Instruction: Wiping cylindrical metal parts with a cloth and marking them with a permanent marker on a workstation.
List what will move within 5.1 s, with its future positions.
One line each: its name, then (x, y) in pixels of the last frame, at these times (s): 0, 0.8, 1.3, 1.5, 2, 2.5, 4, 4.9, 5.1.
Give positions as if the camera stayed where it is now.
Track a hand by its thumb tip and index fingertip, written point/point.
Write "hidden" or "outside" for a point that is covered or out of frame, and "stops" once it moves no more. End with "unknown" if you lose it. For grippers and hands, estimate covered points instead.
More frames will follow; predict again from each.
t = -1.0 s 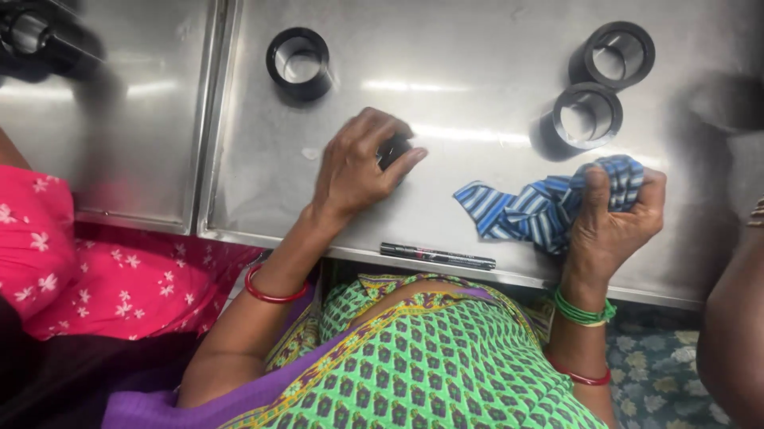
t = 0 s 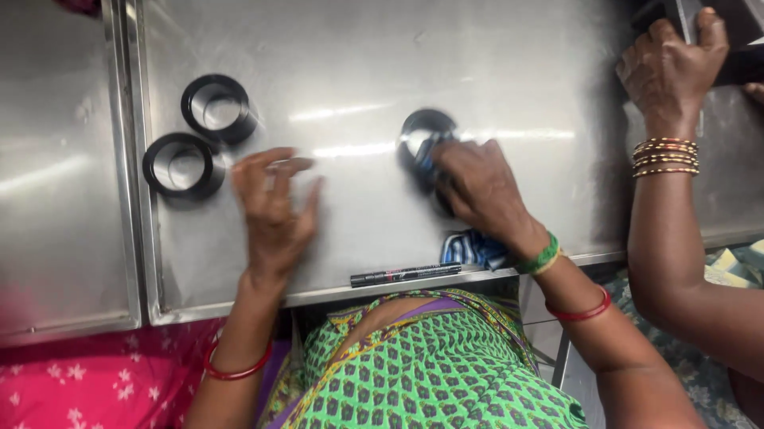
blue striped cloth: (460, 232) (455, 224) (445, 205) (451, 211) (551, 174) (399, 217) (449, 223) (649, 214) (661, 223)
black metal cylinder: (427, 141) (387, 206) (388, 209) (382, 210) (370, 198) (372, 216) (400, 219) (323, 137) (323, 137)
black metal cylinder: (451, 194) (433, 217) (419, 236) (419, 236) (419, 236) hidden hidden (473, 224) (475, 208)
left hand: (321, 187)/(309, 166) (393, 248)/(373, 168) (398, 253)/(371, 172) (397, 251)/(372, 178) (391, 238)/(378, 221) (353, 182)/(372, 190) (364, 166)/(415, 173) (487, 281)/(476, 247) (493, 250)/(479, 230)
right hand: (441, 181)/(434, 160) (411, 265)/(403, 243) (419, 217)/(418, 200) (458, 225)/(464, 227) (615, 162)/(601, 160) (393, 255)/(391, 233) (435, 202)/(442, 208) (719, 200)/(686, 197) (723, 204)/(693, 194)

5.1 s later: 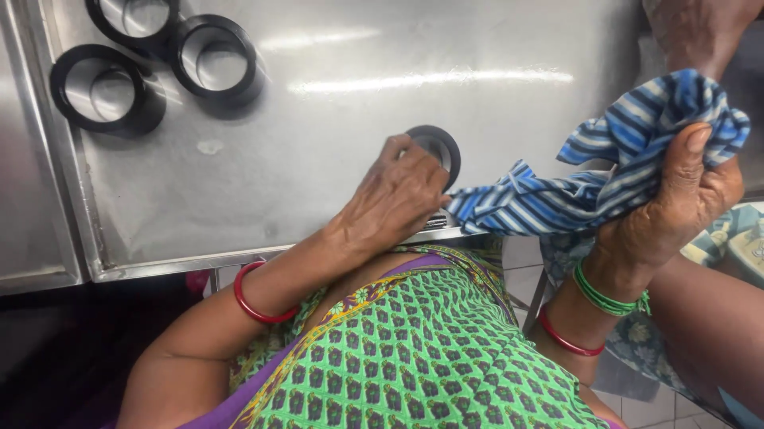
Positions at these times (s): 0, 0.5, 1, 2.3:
blue striped cloth: (627, 161) (597, 206) (407, 173) (403, 202)
black metal cylinder: (430, 158) (356, 169) (385, 194) (364, 179)
left hand: (451, 204)/(436, 183) (336, 126)/(365, 149) (367, 154)/(389, 169) (310, 123)/(385, 120)
right hand: (693, 135)/(662, 126) (562, 138)/(577, 117) (400, 135)/(392, 128) (391, 181)/(413, 166)

